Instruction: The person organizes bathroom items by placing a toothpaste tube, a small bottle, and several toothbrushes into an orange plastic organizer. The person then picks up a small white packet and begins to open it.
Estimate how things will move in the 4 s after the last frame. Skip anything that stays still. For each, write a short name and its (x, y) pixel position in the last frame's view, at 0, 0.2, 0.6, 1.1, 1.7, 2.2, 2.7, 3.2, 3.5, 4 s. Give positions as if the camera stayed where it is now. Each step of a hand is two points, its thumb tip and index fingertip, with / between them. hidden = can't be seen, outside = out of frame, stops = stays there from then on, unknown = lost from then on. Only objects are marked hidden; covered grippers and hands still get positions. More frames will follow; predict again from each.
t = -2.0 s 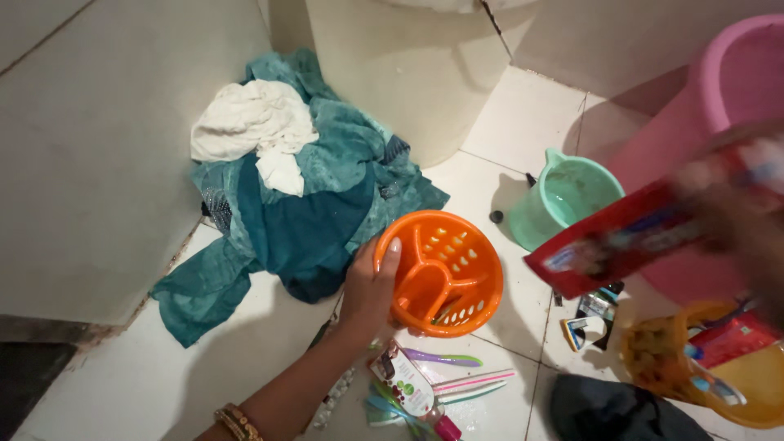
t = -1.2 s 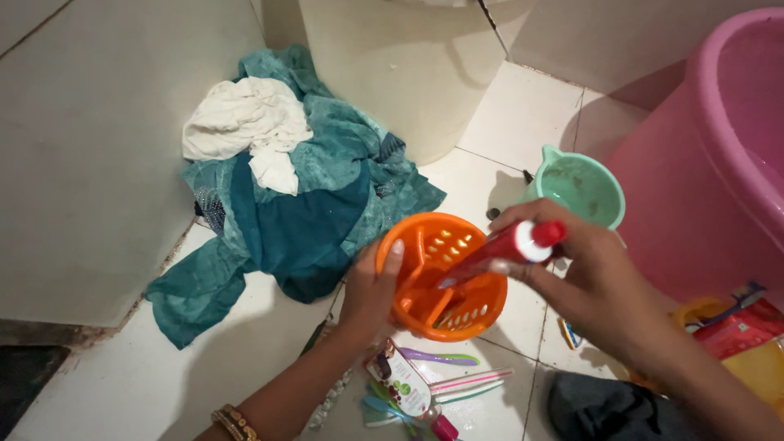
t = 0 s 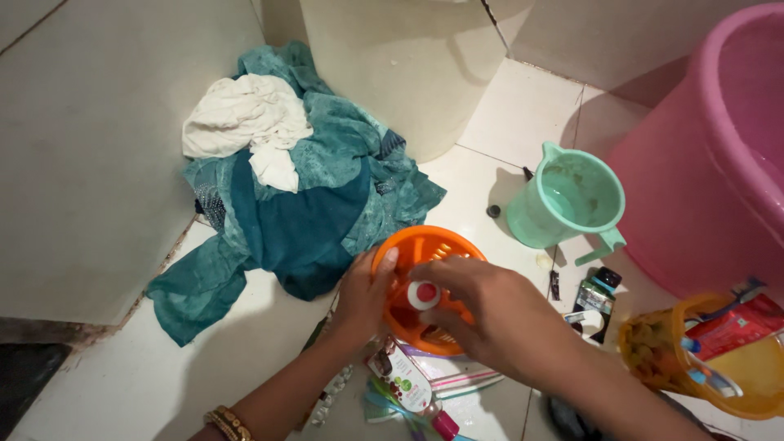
orange plastic organizer: (431, 289) (428, 292) (440, 292) (441, 294) (437, 288) (451, 307) stops
red toothpaste tube with red cap: (423, 298) (430, 301) (513, 228) (456, 261) (456, 261) (458, 259) (461, 228) (463, 214) (468, 217) (463, 242)
small bottle with pink cap: (405, 382) (405, 382) (405, 382) (405, 382) (406, 385) (484, 398) (538, 283) (473, 256) (463, 266) (476, 275)
left hand: (389, 251)/(395, 256) (386, 254)/(388, 256) (391, 258)/(393, 259) (395, 259)/(391, 272) (392, 261)/(391, 274) (470, 274)/(479, 218) (478, 240)/(482, 199) (471, 218)/(480, 180) (480, 225)/(486, 190) (466, 244)/(477, 212)
right hand: (435, 321)/(419, 277) (432, 327)/(427, 278) (527, 217)/(551, 185) (492, 257)/(503, 229) (438, 431)/(445, 393) (512, 392)/(516, 364) (598, 294)/(587, 255) (494, 271)/(470, 245) (479, 275)/(455, 254) (477, 284)/(472, 265)

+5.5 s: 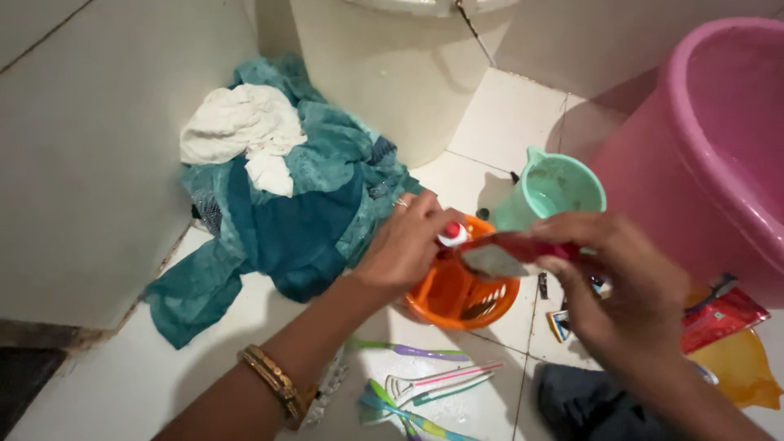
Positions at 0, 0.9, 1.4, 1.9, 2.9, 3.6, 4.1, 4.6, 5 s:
orange plastic organizer: (459, 276) (461, 266) (461, 268) (462, 268) (443, 268) stops
red toothpaste tube with red cap: (451, 238) (445, 256) stops
small bottle with pink cap: (508, 254) (452, 288) (494, 282) (482, 288) (465, 291) stops
purple and green toothbrush: (409, 350) (409, 350) (409, 350) (409, 350) (394, 352) (449, 312) (431, 297) (435, 317) (435, 317)
white and pink tongue cleaner: (445, 376) (445, 376) (445, 376) (445, 376) (445, 376) (445, 376) (445, 376) (445, 376) (439, 393)
left hand: (430, 246)/(458, 226) (431, 250)/(448, 232) (430, 251)/(446, 234) (431, 252)/(446, 233) (407, 238)/(432, 227) (394, 215)/(406, 215) (406, 224)/(416, 234) (406, 228)/(415, 241) (407, 230)/(418, 242)
right hand: (540, 261)/(540, 233) (465, 296)/(449, 263) (507, 276)/(511, 245) (489, 294)/(487, 262) (430, 361)/(422, 339) (443, 341)/(446, 331) (438, 316)/(427, 285) (447, 419)/(433, 379) (445, 408)/(439, 389)

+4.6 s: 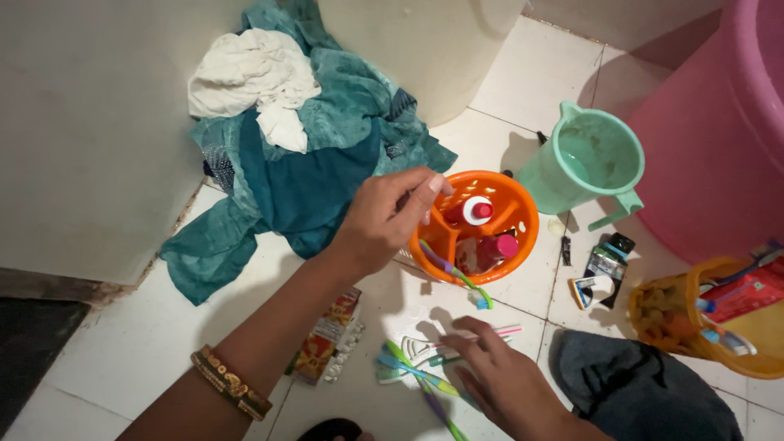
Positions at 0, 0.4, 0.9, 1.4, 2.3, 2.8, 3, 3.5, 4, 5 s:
white and pink tongue cleaner: (459, 341) (466, 352) (470, 355) (485, 335) (510, 268) (563, 225) (546, 228) (483, 252) (466, 272) (466, 272)
teal and white toothbrush: (436, 361) (442, 362) (443, 325) (444, 309) (509, 217) (488, 199) (481, 209) (478, 261) (457, 279) (457, 279)
blue and green toothbrush: (435, 381) (435, 381) (427, 329) (396, 383) (396, 383) (396, 383) (396, 383) (396, 383) (396, 383) (436, 279)
purple and green toothbrush: (431, 399) (431, 399) (431, 399) (374, 287) (415, 351) (415, 351) (415, 351) (415, 351) (415, 351) (453, 332)
left hand: (435, 180)/(443, 196) (436, 182)/(445, 197) (428, 179)/(440, 194) (412, 161)/(428, 176) (475, 217)/(481, 219) (463, 209)/(448, 208) (457, 220)/(448, 214) (461, 231)/(462, 214) (402, 221)/(388, 229) (403, 219)/(412, 234)
right hand: (463, 379)/(451, 341) (461, 369)/(455, 350) (468, 371)/(458, 325) (463, 347)/(455, 309) (490, 259)/(480, 238) (568, 212)/(559, 194) (549, 218)/(539, 202) (493, 244)/(485, 218) (450, 378)/(438, 357) (449, 341)/(438, 314)

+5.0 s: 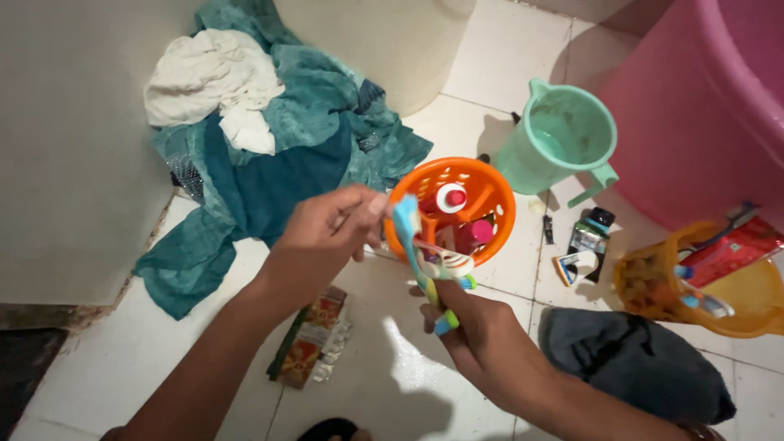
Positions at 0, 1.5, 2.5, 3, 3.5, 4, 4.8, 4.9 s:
blue and green toothbrush: (419, 261) (408, 175) (406, 173) (407, 170) (426, 191) (428, 199) (437, 229) (437, 229)
purple and green toothbrush: (440, 312) (567, 219) (486, 211) (482, 211) (466, 222) (456, 237) (447, 247) (447, 247)
left hand: (380, 202)/(392, 218) (413, 175)/(398, 198) (414, 173)/(409, 180) (420, 170)/(414, 174) (436, 204)/(419, 198) (441, 212)/(418, 207) (440, 235)/(432, 238) (441, 236)/(432, 238)
right hand: (438, 322)/(425, 296) (651, 159)/(585, 183) (509, 197)/(496, 199) (497, 206)/(487, 202) (464, 239)/(457, 210) (465, 255)/(442, 225) (591, 254)/(580, 226) (600, 274)/(586, 242)

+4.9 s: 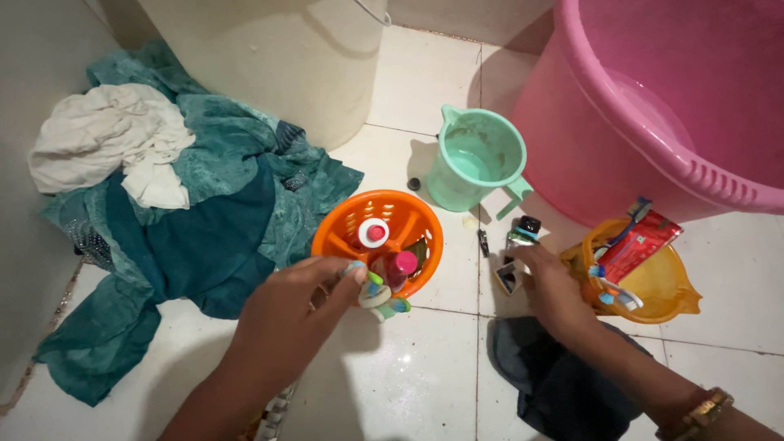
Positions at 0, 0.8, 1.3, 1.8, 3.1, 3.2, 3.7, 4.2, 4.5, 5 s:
blue and green toothbrush: (354, 272) (357, 267) (353, 271) (355, 275) (350, 276) (350, 274) (356, 285) (350, 293) stops
white razor with blue head: (508, 278) (508, 278) (508, 278) (505, 278) (463, 263) (470, 260) (473, 264) (468, 270) (460, 270) (447, 252)
left hand: (360, 277)/(355, 279) (362, 275)/(358, 276) (364, 277)/(355, 277) (366, 281)/(349, 289) (365, 283)/(352, 273) (360, 283)/(351, 264) (365, 282)/(355, 260) (345, 263)/(342, 259) (339, 266)/(336, 254) (336, 268)/(329, 250)
right hand: (524, 278)/(508, 251) (478, 257)/(474, 241) (510, 249)/(499, 226) (524, 278)/(508, 255) (469, 273)/(472, 272) (477, 267)/(480, 271) (478, 264)/(480, 267) (472, 266)/(475, 274) (466, 265)/(469, 272) (454, 251)/(460, 258)

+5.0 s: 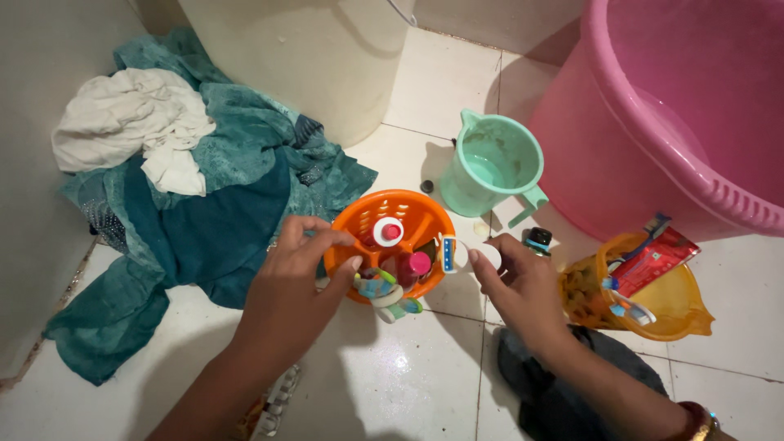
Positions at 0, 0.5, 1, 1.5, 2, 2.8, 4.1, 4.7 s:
white razor with blue head: (467, 255) (436, 257) (440, 276) (440, 276) (440, 276) (440, 276) (440, 276) hidden
yellow plastic mug: (636, 287) (636, 287) (636, 287) (574, 308) (603, 321) (732, 361) (690, 313) (670, 313)
bunch of toothbrushes and flat red tube: (650, 262) (650, 262) (650, 262) (650, 262) (605, 316) (731, 390) (672, 328) (647, 307)
left hand: (354, 264)/(349, 246) (352, 264)/(346, 245) (346, 256)/(345, 228) (607, 308)/(594, 283) (611, 284)/(600, 264) (729, 328)/(705, 293) (667, 313)/(653, 261) (469, 250)/(454, 249)
right hand: (471, 255)/(477, 262) (450, 250)/(451, 260) (549, 271)/(551, 267) (618, 315)/(608, 288) (605, 304)/(584, 298) (669, 357)/(662, 361) (665, 302)/(672, 292) (713, 290)/(718, 293)

